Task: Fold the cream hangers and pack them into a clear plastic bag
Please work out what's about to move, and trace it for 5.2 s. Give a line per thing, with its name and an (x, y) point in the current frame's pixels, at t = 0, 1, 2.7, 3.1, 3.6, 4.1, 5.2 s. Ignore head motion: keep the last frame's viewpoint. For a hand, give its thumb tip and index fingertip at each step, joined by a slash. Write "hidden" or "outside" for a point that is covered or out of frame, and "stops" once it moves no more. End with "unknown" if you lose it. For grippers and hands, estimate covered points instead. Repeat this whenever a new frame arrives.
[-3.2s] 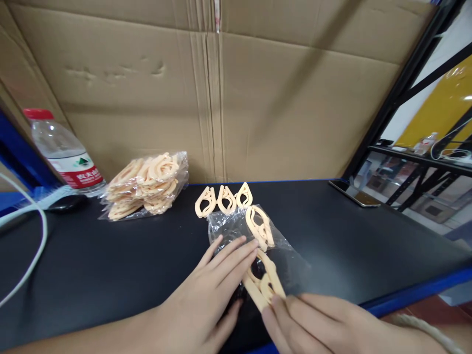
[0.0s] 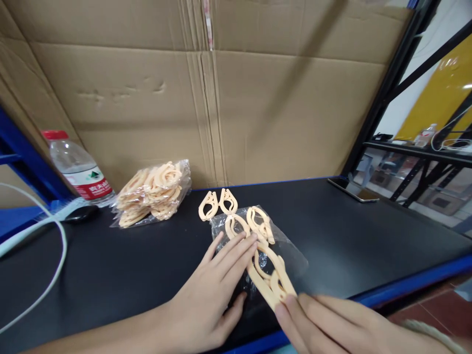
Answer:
clear plastic bag: (262, 256) (255, 255) (260, 254) (245, 247) (252, 254) (250, 254) (256, 250)
cream folding hanger: (271, 276) (229, 228) stops
cream folding hanger: (228, 203) (228, 203) (280, 273) (254, 223) stops
cream folding hanger: (209, 206) (209, 206) (209, 206) (209, 206) (209, 206) (239, 197) hidden
left hand: (233, 289)/(263, 248) (228, 295)/(260, 248) (233, 288)/(261, 247) (232, 289)/(259, 245) (227, 297)/(258, 246) (226, 300)/(256, 247) (232, 288)/(254, 242)
right hand: (309, 324)/(278, 321) (241, 190)/(230, 190) (330, 330)/(287, 310) (264, 255)/(251, 235) (234, 182)/(218, 183) (249, 194)/(247, 191) unknown

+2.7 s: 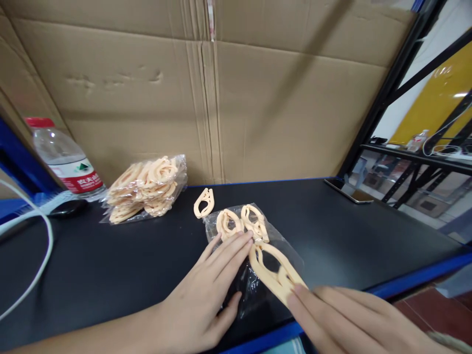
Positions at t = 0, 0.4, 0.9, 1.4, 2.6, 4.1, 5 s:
clear plastic bag: (257, 254) (241, 247) (247, 254) (245, 253) (253, 250) (239, 235) (236, 230)
cream folding hanger: (277, 273) (251, 222) (250, 223) (250, 223) (250, 223) hidden hidden
cream folding hanger: (204, 204) (204, 204) (204, 204) (236, 195) hidden hidden hidden
left hand: (229, 288)/(258, 247) (227, 289)/(257, 245) (222, 297)/(256, 246) (221, 300)/(253, 247) (227, 287)/(251, 242) (206, 257)/(201, 263) (206, 266)/(217, 257)
right hand: (327, 332)/(283, 310) (260, 254)/(247, 234) (232, 180)/(216, 180) (246, 193)/(244, 189) unknown

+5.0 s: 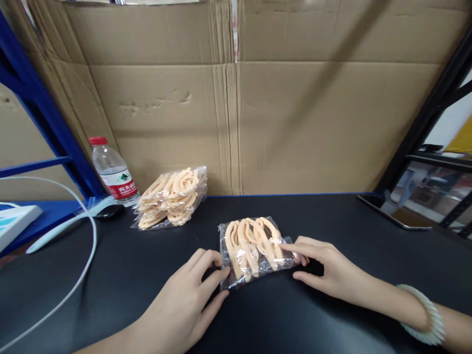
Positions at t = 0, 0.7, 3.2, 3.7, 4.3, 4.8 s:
clear plastic bag: (254, 251) (247, 244) (172, 177) stops
left hand: (221, 289)/(232, 280) (188, 221)/(194, 239) (239, 282)/(251, 267) (239, 290)/(254, 270) stops
right hand: (295, 270)/(277, 249) (282, 202)/(283, 222) (409, 207)/(411, 203) unknown

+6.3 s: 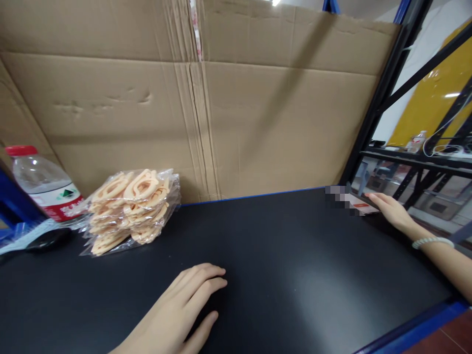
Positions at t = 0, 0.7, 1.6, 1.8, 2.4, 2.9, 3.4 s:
left hand: (210, 312)/(230, 290) (210, 310)/(230, 289) (209, 304)/(229, 287) (203, 289)/(219, 272) (150, 248)/(166, 237) (84, 204)/(80, 195) (90, 206)/(90, 193)
right hand: (363, 195)/(362, 194) (366, 195)/(363, 197) (277, 235)/(268, 236) (237, 251)/(226, 255) (218, 242)/(209, 246) (176, 192)/(172, 187) (158, 177)/(160, 179)

